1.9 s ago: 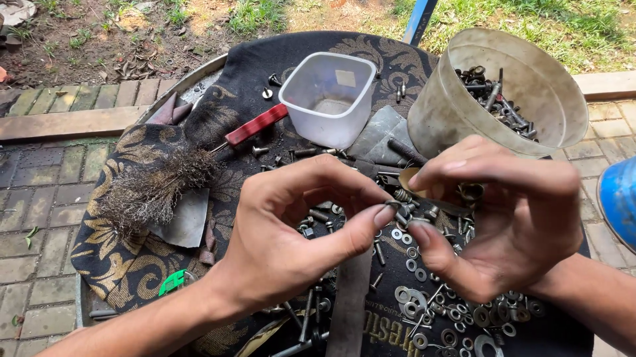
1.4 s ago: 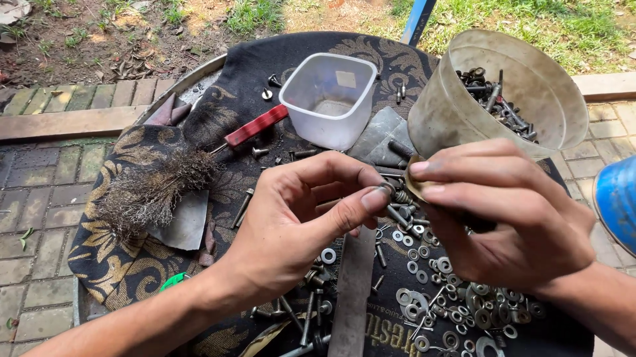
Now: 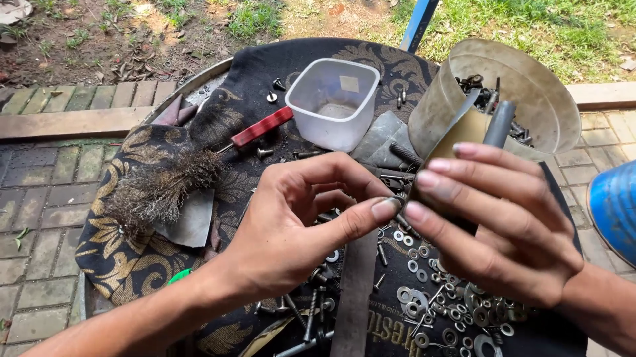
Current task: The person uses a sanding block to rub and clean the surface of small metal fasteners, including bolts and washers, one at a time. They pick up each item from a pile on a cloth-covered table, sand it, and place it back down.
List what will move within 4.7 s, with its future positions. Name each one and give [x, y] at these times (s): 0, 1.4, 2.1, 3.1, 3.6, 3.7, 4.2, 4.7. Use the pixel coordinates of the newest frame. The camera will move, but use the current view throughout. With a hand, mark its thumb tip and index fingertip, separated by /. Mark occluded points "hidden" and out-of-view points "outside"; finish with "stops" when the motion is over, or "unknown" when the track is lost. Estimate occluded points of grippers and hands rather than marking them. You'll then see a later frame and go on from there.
small metal lock washer: [396, 203] [390, 219] [390, 224] [383, 208] [392, 212] [393, 213] [399, 220] [387, 219]
tan sandpaper wrapped around a gray rod tool: [467, 164] [455, 168] [447, 179] [441, 168] [446, 189] [443, 186] [443, 194] [442, 208]
left hand: [390, 210]/[388, 208] [387, 219]/[380, 215] [396, 234]/[385, 221] [385, 207]/[375, 208] [394, 209]/[385, 209] [393, 210]/[385, 210] [396, 218]/[390, 214] [385, 212]/[379, 213]
right hand: [421, 222]/[410, 212] [431, 241]/[398, 220] [425, 251]/[396, 230] [426, 204]/[393, 186] [428, 203]/[407, 204] [413, 227]/[402, 197] [406, 218]/[402, 208] [401, 218]/[432, 183]

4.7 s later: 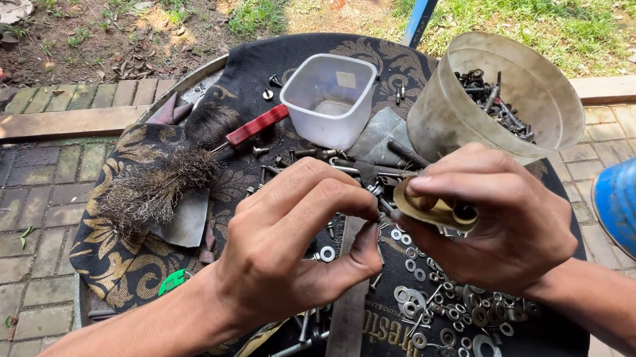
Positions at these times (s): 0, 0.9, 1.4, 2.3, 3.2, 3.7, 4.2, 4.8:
small metal lock washer: [380, 218] [398, 221] [385, 204] [392, 209] [396, 222] [395, 211] [396, 221] [400, 222]
tan sandpaper wrapped around a gray rod tool: [437, 206] [461, 190] [457, 213] [446, 184] [451, 186] [464, 168] [454, 182] [464, 165]
left hand: [378, 211]/[371, 212] [392, 225]/[393, 214] [385, 215]/[376, 206] [384, 215]/[385, 210] [384, 223]/[394, 220] [386, 217]/[387, 212] [383, 229]/[391, 219] [393, 230]/[393, 223]
right hand: [396, 216]/[427, 180] [415, 227]/[410, 210] [407, 205]/[423, 191] [419, 255]/[400, 236] [431, 263]/[401, 237] [424, 227]/[401, 214] [430, 263]/[404, 233] [442, 249]/[406, 217]

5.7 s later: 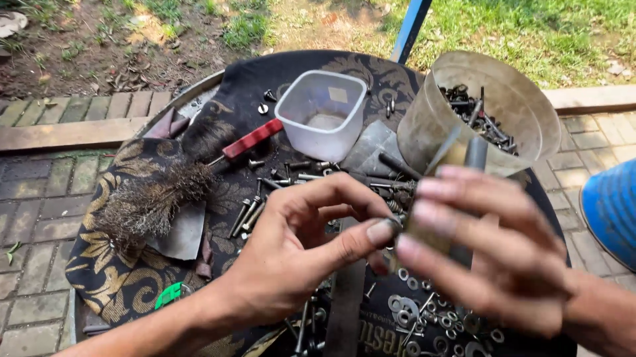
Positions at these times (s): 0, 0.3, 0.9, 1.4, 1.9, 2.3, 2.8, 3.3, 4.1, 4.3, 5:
small metal lock washer: [394, 224] [393, 228] [390, 229] [391, 234] [380, 224] [381, 228] hidden hidden hidden hidden [380, 241]
tan sandpaper wrapped around a gray rod tool: [449, 196] [446, 210] [446, 205] [436, 216] [432, 182] [435, 194] [431, 192] [423, 216] [412, 206] [414, 217] [418, 204]
left hand: [386, 234]/[382, 229] [384, 237]/[378, 239] [384, 235]/[378, 234] [381, 235]/[384, 237] [373, 225]/[374, 224] [373, 228]/[376, 224] [375, 238]/[362, 239] [368, 256]/[367, 238] [381, 260]/[366, 238] [376, 265]/[365, 244] [386, 271]/[367, 251]
right hand: [410, 253]/[405, 246] [389, 269]/[387, 268] [412, 274]/[396, 255] [425, 309]/[399, 268] [418, 234]/[390, 217] [420, 266]/[389, 236] [415, 232]/[376, 223] [406, 287]/[372, 266] [411, 254]/[388, 240] [411, 286]/[378, 264] [417, 244]/[391, 238]

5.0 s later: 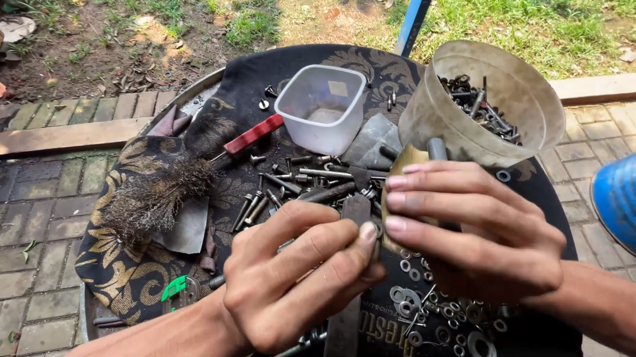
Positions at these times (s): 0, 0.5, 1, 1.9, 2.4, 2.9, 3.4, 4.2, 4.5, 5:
small metal lock washer: [378, 230] [378, 239] [383, 243] [381, 249] [376, 242] [386, 266] [376, 223] [364, 202] [374, 216] [371, 219]
tan sandpaper wrapped around a gray rod tool: [415, 193] [415, 227] [425, 219] [416, 216] [408, 217] [406, 234] [448, 199] [406, 185] [413, 181] [415, 197]
left hand: [383, 259]/[365, 241] [364, 266]/[366, 251] [379, 260]/[371, 253] [383, 260]/[368, 270] [379, 260]/[362, 260] [394, 272]/[371, 294] [378, 235]/[363, 236] [358, 206]/[351, 201] [371, 219]/[366, 208] [365, 218]/[366, 213]
right hand: [414, 233]/[389, 227] [416, 308]/[389, 289] [424, 295]/[406, 261] [416, 285]/[395, 256] [415, 272]/[397, 251] [438, 291]/[410, 269] [404, 188]/[408, 181] [412, 243]/[378, 209] [411, 228]/[391, 211] [411, 234]/[383, 211]

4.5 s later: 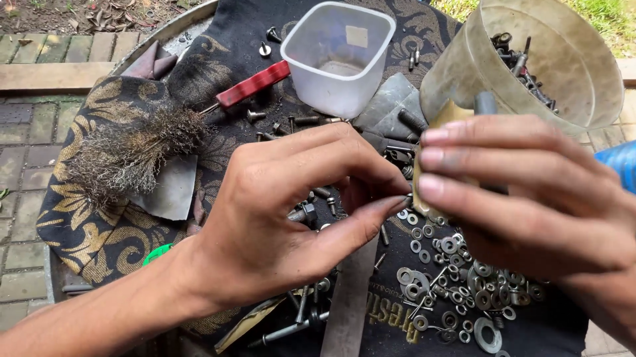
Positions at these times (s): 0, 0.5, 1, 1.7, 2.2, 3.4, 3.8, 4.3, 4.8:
tan sandpaper wrapped around a gray rod tool: [455, 157] [460, 177] [471, 174] [457, 171] [440, 180] [467, 161] [475, 162] [484, 164] [483, 162]
left hand: [403, 200]/[399, 186] [396, 198]/[398, 193] [400, 203]/[401, 195] [404, 200]/[402, 196] [403, 211]/[399, 208] [397, 197]/[399, 201] [389, 187]/[404, 191] [401, 204]/[408, 203] [402, 208]/[409, 202]
right hand: [445, 213]/[423, 191] [452, 222]/[415, 190] [471, 268]/[415, 195] [429, 161]/[440, 148] [407, 197]/[412, 191] [415, 196]/[409, 173] [418, 201]/[426, 179] [425, 205]/[432, 180] [418, 196]/[427, 176]

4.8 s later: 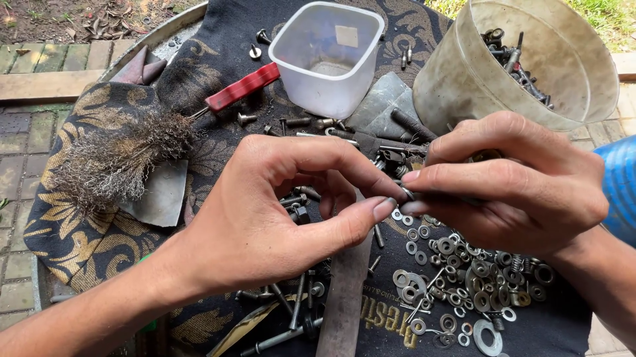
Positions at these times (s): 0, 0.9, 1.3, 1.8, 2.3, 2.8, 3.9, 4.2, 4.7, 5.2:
small metal lock washer: [407, 194] [389, 178] [384, 165] [398, 189] [394, 188] [404, 200] [398, 206] [397, 204] [397, 202] [401, 210]
tan sandpaper wrapped around a gray rod tool: [475, 159] [456, 195] [448, 168] [444, 148] [461, 137] [458, 148] [458, 174] [477, 141] [486, 138] [490, 140]
left hand: [391, 208]/[399, 202] [385, 186]/[377, 170] [377, 171]/[371, 162] [396, 203]/[390, 193] [392, 198]/[389, 193] [396, 210]/[396, 198] [398, 213]/[391, 208] [390, 210]/[385, 205] [390, 206]/[385, 205] [392, 211]/[385, 214]
right hand: [409, 195]/[418, 175] [412, 199]/[404, 166] [405, 181]/[420, 119] [447, 207]/[433, 180] [438, 228]/[405, 189] [448, 252]/[417, 211] [412, 274]/[393, 263] [424, 235]/[397, 215] [430, 227]/[404, 212] [434, 222]/[409, 214]

